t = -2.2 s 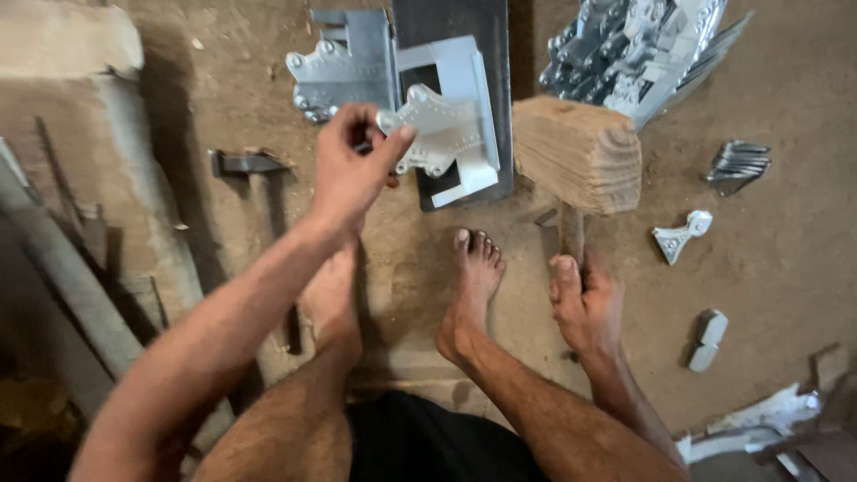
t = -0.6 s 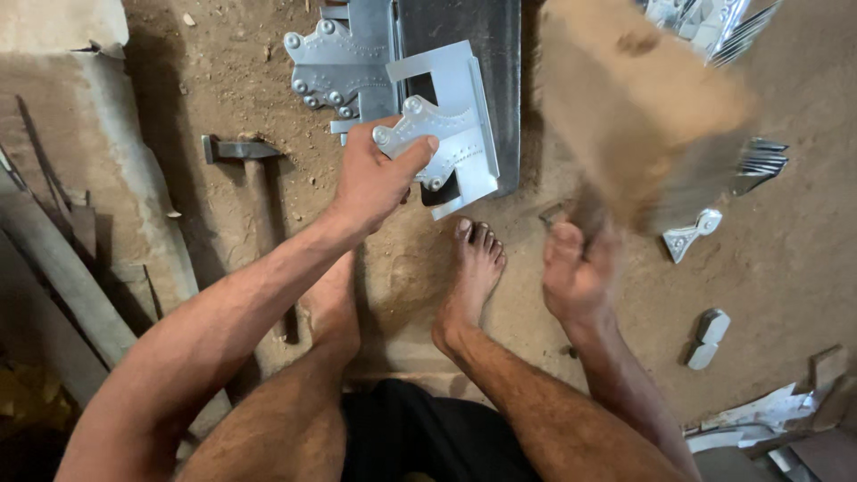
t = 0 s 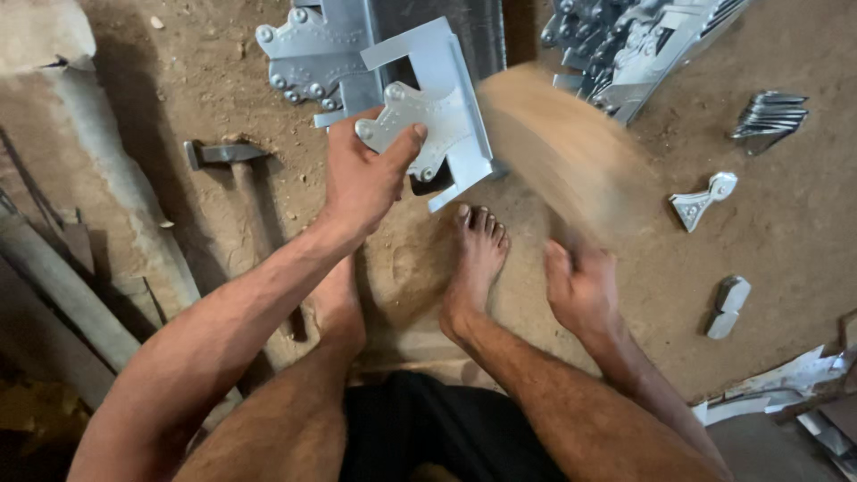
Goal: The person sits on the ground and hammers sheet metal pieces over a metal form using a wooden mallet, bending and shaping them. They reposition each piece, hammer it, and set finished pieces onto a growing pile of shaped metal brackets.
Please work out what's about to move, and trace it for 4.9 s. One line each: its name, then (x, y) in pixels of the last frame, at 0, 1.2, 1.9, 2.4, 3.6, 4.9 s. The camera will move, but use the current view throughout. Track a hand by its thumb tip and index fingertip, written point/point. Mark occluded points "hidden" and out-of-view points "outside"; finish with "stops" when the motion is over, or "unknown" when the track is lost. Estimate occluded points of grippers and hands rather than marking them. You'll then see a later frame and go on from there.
wooden mallet: (562, 163) (585, 82) (545, 162) (507, 106) (559, 102) (573, 21)
embossed sheet metal bracket: (431, 118) (425, 119) (420, 119) (408, 116) (419, 79) (439, 79)
left hand: (421, 130)/(420, 144) (411, 133)/(411, 135) (412, 132)/(412, 140) (391, 134)/(386, 134) (358, 108)/(406, 95) (387, 103)/(438, 94)
right hand: (556, 247)/(560, 255) (554, 189)/(549, 193) (551, 258)/(551, 272) (525, 219)/(526, 223) (544, 187)/(524, 201) (547, 121)/(543, 131)

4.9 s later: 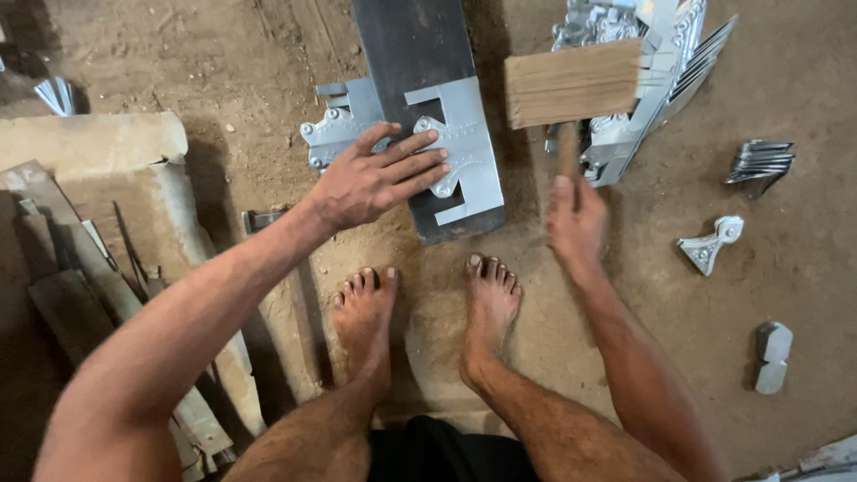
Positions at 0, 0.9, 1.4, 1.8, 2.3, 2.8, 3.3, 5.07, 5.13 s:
wooden mallet: (572, 96) (547, 84) (661, 175) (553, 174) (541, 118) (633, 157) (566, 227) hidden hidden
embossed sheet metal bracket: (345, 123) (345, 123) (345, 123) (345, 123) (345, 123) (345, 123) (345, 123) (389, 121) (386, 118)
left hand: (409, 175)/(453, 164) (419, 155)/(409, 166) (418, 155)/(407, 165) (419, 156)/(408, 169) (423, 159)/(411, 173) (423, 159)/(412, 174) (407, 162)/(395, 177) (360, 116)/(330, 102) (357, 112)/(334, 107)
right hand: (559, 181)/(557, 191) (564, 198)/(579, 159) (584, 268)/(604, 232) (563, 285)/(578, 250) (561, 227)/(587, 186) (575, 253)/(605, 216) (561, 306)/(573, 289) unknown

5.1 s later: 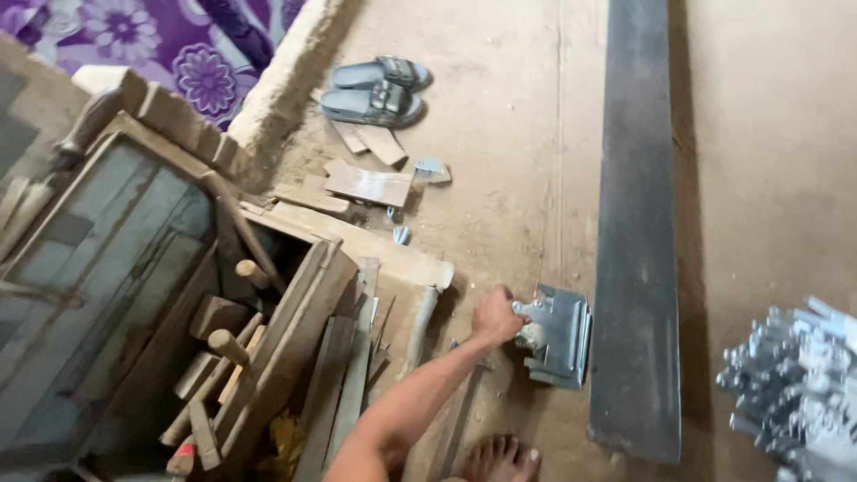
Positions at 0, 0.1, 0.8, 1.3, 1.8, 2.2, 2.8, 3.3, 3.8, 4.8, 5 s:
wooden mallet: hidden hidden hidden (737, 453) outside (693, 433) (705, 390) (744, 456) outside (742, 411) (706, 406)
embossed sheet metal bracket: (554, 335) (553, 331) (615, 355) (600, 374) (604, 379) (610, 395) (609, 401) (602, 400) stops
left hand: (527, 320)/(508, 300) (526, 316)/(508, 305) (594, 349)/(587, 346) (587, 371)/(584, 366) (597, 377)/(596, 378) (598, 396)/(599, 403) (601, 402)/(593, 415) (593, 400)/(589, 399) (591, 398)/(585, 403) stops

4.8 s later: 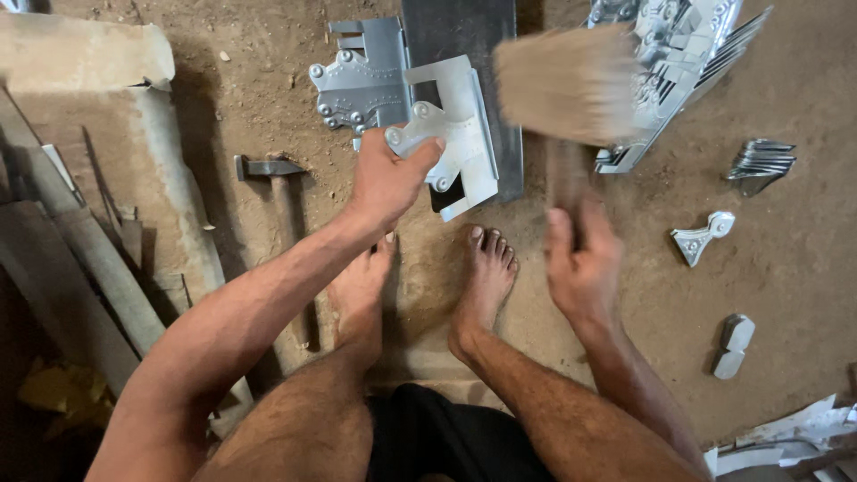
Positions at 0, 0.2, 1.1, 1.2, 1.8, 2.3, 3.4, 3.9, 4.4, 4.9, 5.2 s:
wooden mallet: (566, 99) (538, 106) (544, 175) (586, 186) (663, 145) (617, 132) (711, 152) (688, 94) (568, 70) (527, 121) (502, 84)
embossed sheet metal bracket: (447, 139) (447, 137) (442, 137) (442, 139) (466, 77) (454, 108) (464, 109) (462, 111) (457, 112) (377, 115) (376, 109)
left hand: (437, 144)/(437, 149) (437, 143)/(438, 150) (434, 141)/(432, 154) (433, 142)/(430, 155) (440, 117)/(460, 92) (401, 140)/(450, 129) (411, 144)/(458, 129) (410, 138)/(459, 129) (403, 134)/(453, 126) (349, 119)/(345, 118) (345, 112)/(341, 104)
right hand: (554, 220)/(560, 209) (547, 212)/(557, 193) (554, 271)/(560, 267) (555, 261)/(565, 245) (614, 228)/(603, 221) (583, 218)/(568, 221) (594, 223)/(588, 212) (592, 175)/(580, 195) (563, 163)/(561, 153) (497, 212)/(521, 188) (485, 181)/(503, 148)

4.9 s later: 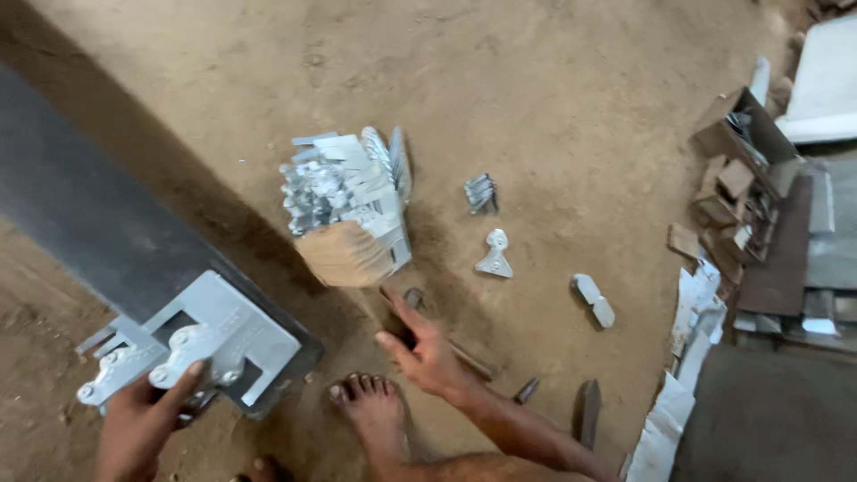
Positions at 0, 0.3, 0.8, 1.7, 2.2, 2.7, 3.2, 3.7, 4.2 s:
wooden mallet: (348, 260) (304, 254) (341, 209) (397, 238) (377, 276) (325, 249) (372, 273) (419, 355) (399, 361)
embossed sheet metal bracket: (225, 344) (222, 339) (257, 315) (272, 306) (270, 309) (273, 307) (270, 307) (295, 282) hidden
left hand: (198, 369)/(197, 368) (192, 365)/(186, 360) (233, 338)/(219, 339) (253, 323)/(246, 328) (252, 325)/(245, 333) (254, 325)/(246, 334) (251, 326)/(245, 335) (266, 309)/(264, 307) (266, 282)/(247, 260)
right hand: (380, 339)/(385, 305) (346, 327)/(344, 292) (379, 302)/(368, 271) (412, 317)/(406, 284) (424, 345)/(420, 309) (392, 314)/(388, 280) (416, 337)/(411, 305) (441, 400)/(447, 394) (418, 401)/(424, 385)

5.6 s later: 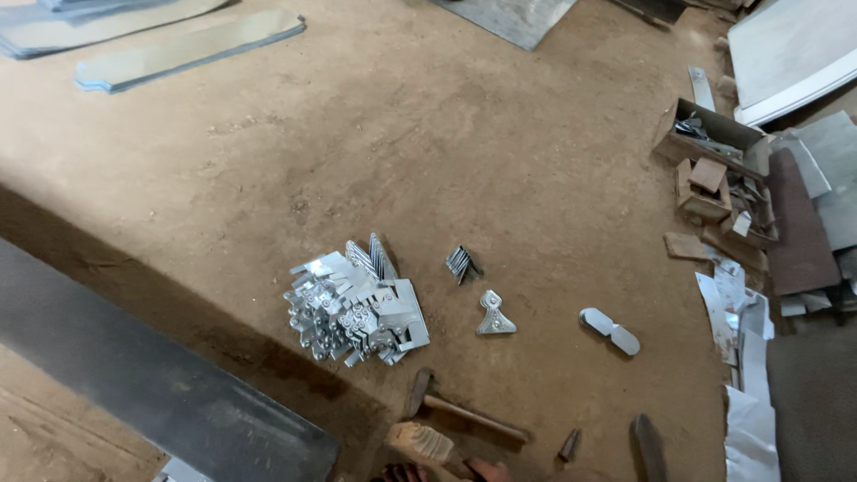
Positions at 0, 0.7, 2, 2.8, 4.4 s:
wooden mallet: (424, 445) (431, 455) (449, 407) (412, 408) (562, 50)
embossed sheet metal bracket: hidden outside (251, 466) stops
left hand: (411, 447)/(397, 446) (421, 450)/(402, 448) (149, 454)/(135, 446) (390, 463)/(386, 444) outside
right hand: (459, 466)/(459, 451) outside/(470, 469) (444, 428)/(447, 415) (416, 433)/(418, 419) (552, 16)/(545, 21)

